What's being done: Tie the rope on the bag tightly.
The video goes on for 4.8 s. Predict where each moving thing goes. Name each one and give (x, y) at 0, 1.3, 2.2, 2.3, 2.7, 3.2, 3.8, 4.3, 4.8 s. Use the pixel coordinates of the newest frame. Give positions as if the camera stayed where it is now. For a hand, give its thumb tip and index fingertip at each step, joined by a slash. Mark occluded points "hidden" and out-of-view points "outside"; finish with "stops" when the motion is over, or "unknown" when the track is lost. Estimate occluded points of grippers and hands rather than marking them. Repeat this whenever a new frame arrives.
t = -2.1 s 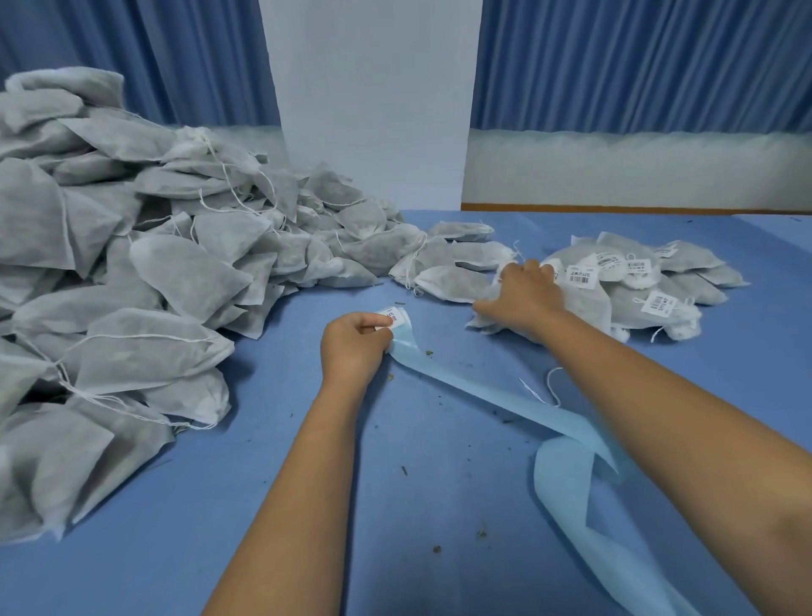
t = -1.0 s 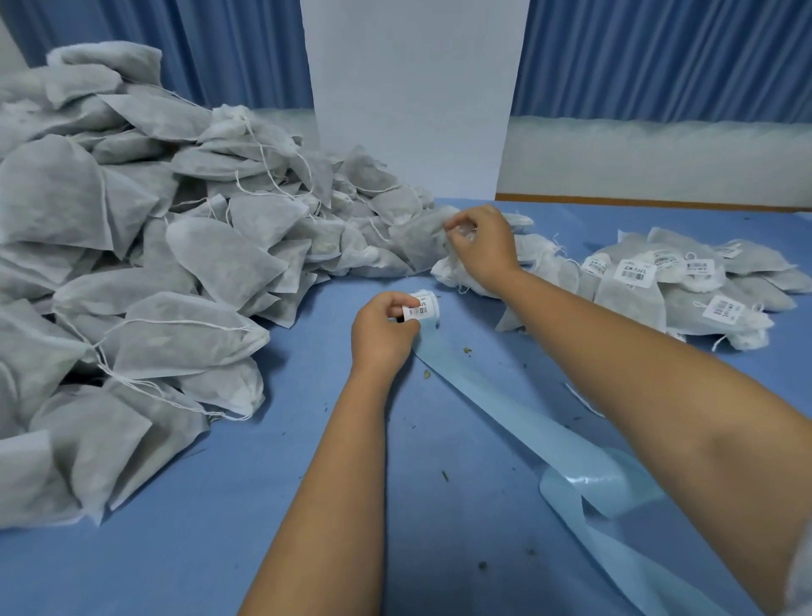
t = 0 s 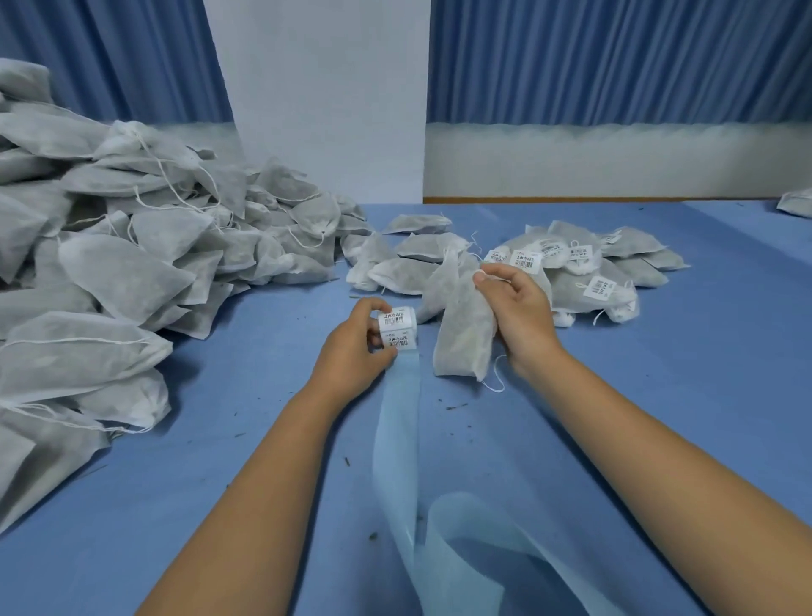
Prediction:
white drawstring sachet: (466, 324) (412, 361) (391, 349) (381, 355) (367, 381) stops
left hand: (393, 350)/(390, 315) (415, 312)/(423, 303) (397, 269)/(416, 261) (401, 276)/(421, 273) (413, 297)/(417, 323) (400, 294)/(410, 316) (404, 295)/(416, 309) (404, 297)/(410, 313) (405, 290)/(420, 302)
right hand: (474, 274)/(479, 270) (440, 293)/(433, 288) (421, 296)/(417, 302) (423, 289)/(417, 294) (414, 294)/(415, 287) (407, 306)/(406, 315) (405, 312)/(424, 297) (411, 307)/(408, 314) (417, 298)/(413, 294)

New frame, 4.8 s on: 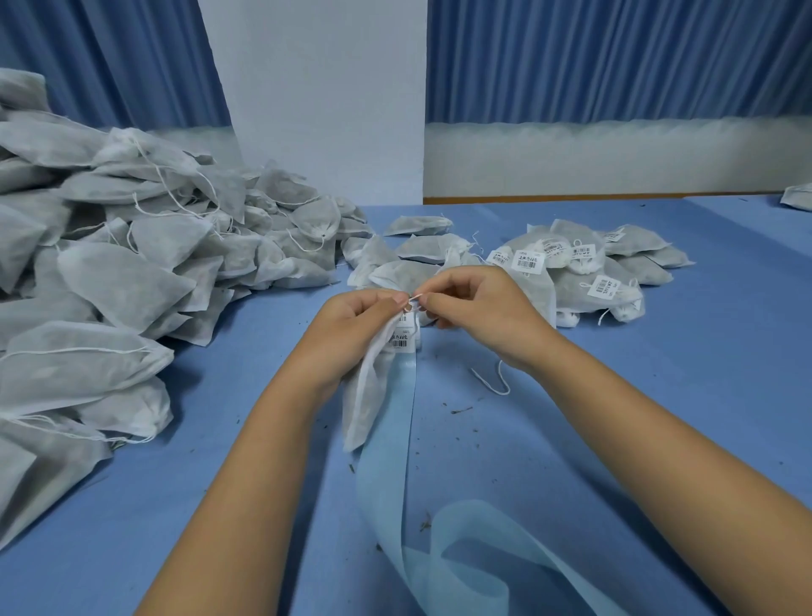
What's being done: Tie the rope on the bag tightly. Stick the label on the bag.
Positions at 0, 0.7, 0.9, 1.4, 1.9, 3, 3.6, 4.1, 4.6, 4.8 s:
white drawstring sachet: (367, 387) (367, 388) (364, 397) (364, 398) (364, 398) (398, 322) (358, 336) (359, 350) (374, 345) (374, 345)
left hand: (407, 293)/(423, 305) (409, 294)/(421, 306) (429, 322)/(423, 307) (410, 304)/(422, 314) (410, 307)/(418, 321) (378, 270)/(384, 283) (360, 314)/(362, 320) (372, 326)/(377, 335) (384, 319)/(394, 328) (384, 319)/(399, 327)
right hand: (420, 301)/(416, 297) (406, 309)/(407, 304) (412, 304)/(409, 304) (434, 279)/(429, 289) (441, 273)/(435, 287) (401, 303)/(398, 304) (423, 312)/(427, 318) (405, 343)/(427, 337) (421, 344)/(415, 326) (422, 337)/(415, 324)

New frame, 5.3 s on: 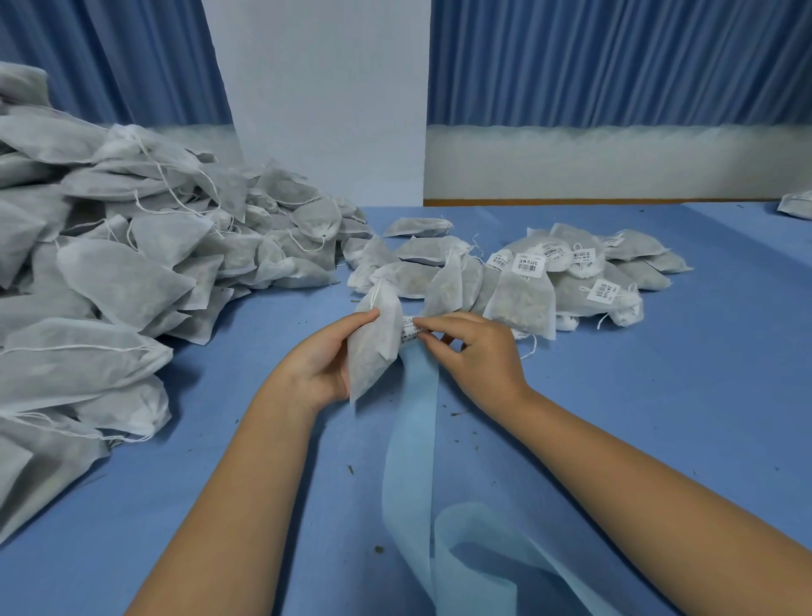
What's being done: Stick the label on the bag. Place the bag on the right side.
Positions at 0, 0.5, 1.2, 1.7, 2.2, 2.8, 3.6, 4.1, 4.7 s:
label roll with blue backing strip: (410, 331) (416, 327) (414, 333) (418, 334) (414, 333) (390, 322) stops
white drawstring sachet: (374, 343) (383, 348) (382, 341) (387, 344) (382, 343) (408, 371) stops
left hand: (383, 315)/(396, 327) (393, 322)/(408, 330) (394, 316)/(414, 325) (400, 319)/(423, 329) (394, 321)/(409, 329) (427, 345)/(423, 354) (428, 353)/(428, 347) (413, 323)/(426, 339) (412, 320)/(425, 335)
right hand: (423, 332)/(415, 317) (427, 339)/(422, 328) (417, 339)/(417, 321) (425, 337)/(424, 331) (439, 336)/(440, 341) (431, 313)/(438, 285) (426, 328)/(427, 331) (418, 328)/(429, 337) (422, 329)/(420, 335)

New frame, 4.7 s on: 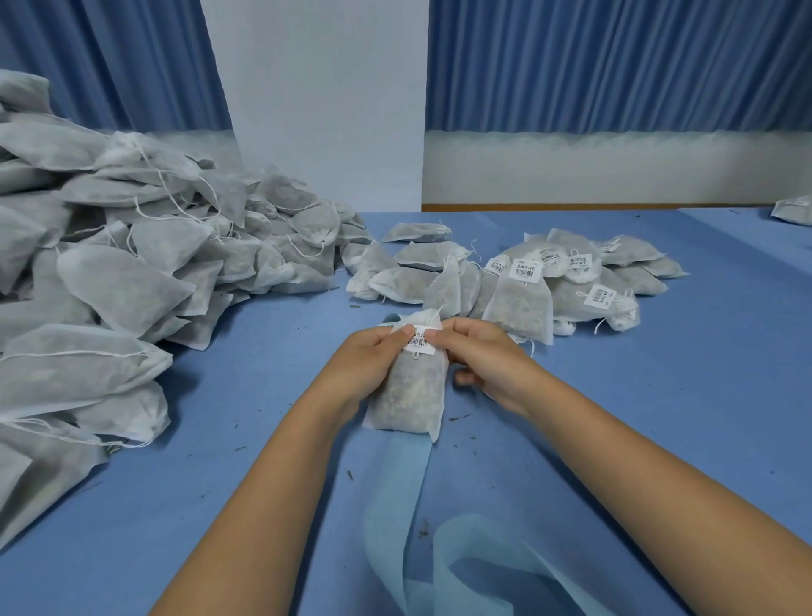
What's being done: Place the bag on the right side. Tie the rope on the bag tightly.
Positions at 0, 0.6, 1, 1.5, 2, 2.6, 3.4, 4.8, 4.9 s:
white drawstring sachet: (410, 380) (472, 358) (467, 375) stops
white drawstring sachet: (303, 279) (303, 279) (303, 279) (292, 279) (264, 303) (340, 320) (335, 347) (337, 399) (338, 398)
left hand: (411, 325)/(424, 340) (399, 352)/(409, 350) (398, 347)/(394, 360) (322, 335)/(323, 353) (281, 298)/(310, 309) (302, 333)/(306, 336) (352, 312)/(371, 289) (387, 327)/(400, 340) (386, 326)/(399, 339)
right hand: (420, 334)/(419, 340) (471, 334)/(484, 325) (419, 289)/(416, 274) (308, 295)/(302, 293) (294, 311)/(295, 323) (371, 298)/(356, 250) (392, 326)/(383, 297) (408, 317)/(408, 311) (399, 324)/(401, 318)

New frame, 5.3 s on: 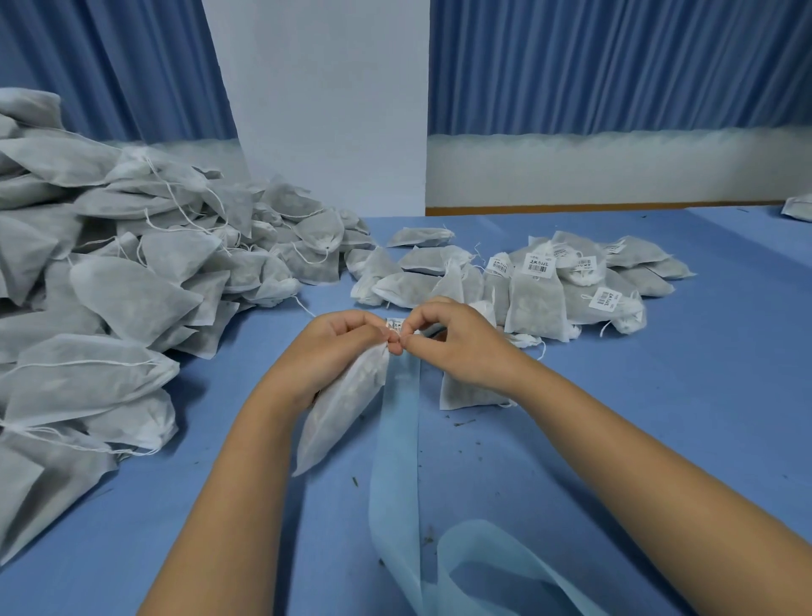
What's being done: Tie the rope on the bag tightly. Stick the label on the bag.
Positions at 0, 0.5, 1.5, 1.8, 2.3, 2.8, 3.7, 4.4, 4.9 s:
white drawstring sachet: (343, 405) (345, 407) (348, 409) (349, 405) (346, 413) (347, 415) (352, 405) (377, 359) (368, 350)
left hand: (389, 332)/(402, 341) (386, 335)/(398, 345) (395, 337)/(410, 341) (390, 328)/(406, 328) (411, 346)/(407, 341) (398, 340)/(408, 349) (389, 339)/(392, 337) (359, 282)/(361, 280) (361, 320)/(360, 329)
right hand: (398, 338)/(399, 344) (391, 344)/(411, 329) (409, 336)/(401, 335) (406, 334)/(397, 329) (404, 326)/(399, 326) (426, 308)/(422, 318) (426, 280)/(417, 290) (375, 345)/(374, 346) (416, 304)/(409, 308)

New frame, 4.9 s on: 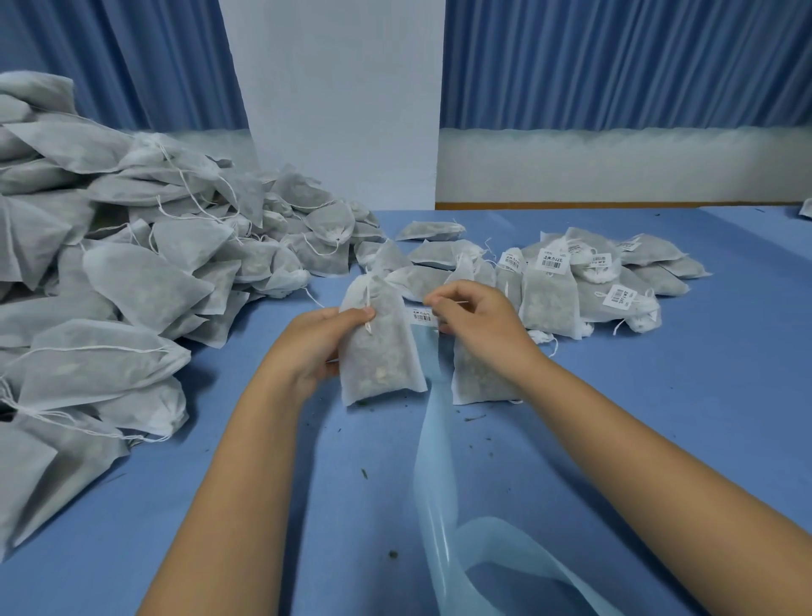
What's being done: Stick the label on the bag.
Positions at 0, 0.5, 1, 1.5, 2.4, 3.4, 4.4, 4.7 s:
label roll with blue backing strip: (424, 318) (415, 324) (421, 340) (424, 351) (419, 337) (402, 437) stops
white drawstring sachet: (379, 343) (373, 354) (371, 365) (379, 357) (376, 352) (404, 364) (416, 371) (420, 369)
left hand: (373, 313)/(372, 322) (381, 327)/(387, 333) (381, 334)/(388, 343) (388, 330)/(396, 340) (382, 333)/(394, 332) (404, 348)/(404, 355) (405, 328)/(410, 349) (408, 323)/(415, 343)
right hand: (429, 298)/(422, 302) (418, 316)/(437, 316) (419, 345)/(427, 332) (423, 362)/(432, 340) (435, 334)/(431, 332) (447, 300)/(446, 293) (410, 335)/(425, 314) (420, 324)/(420, 342)

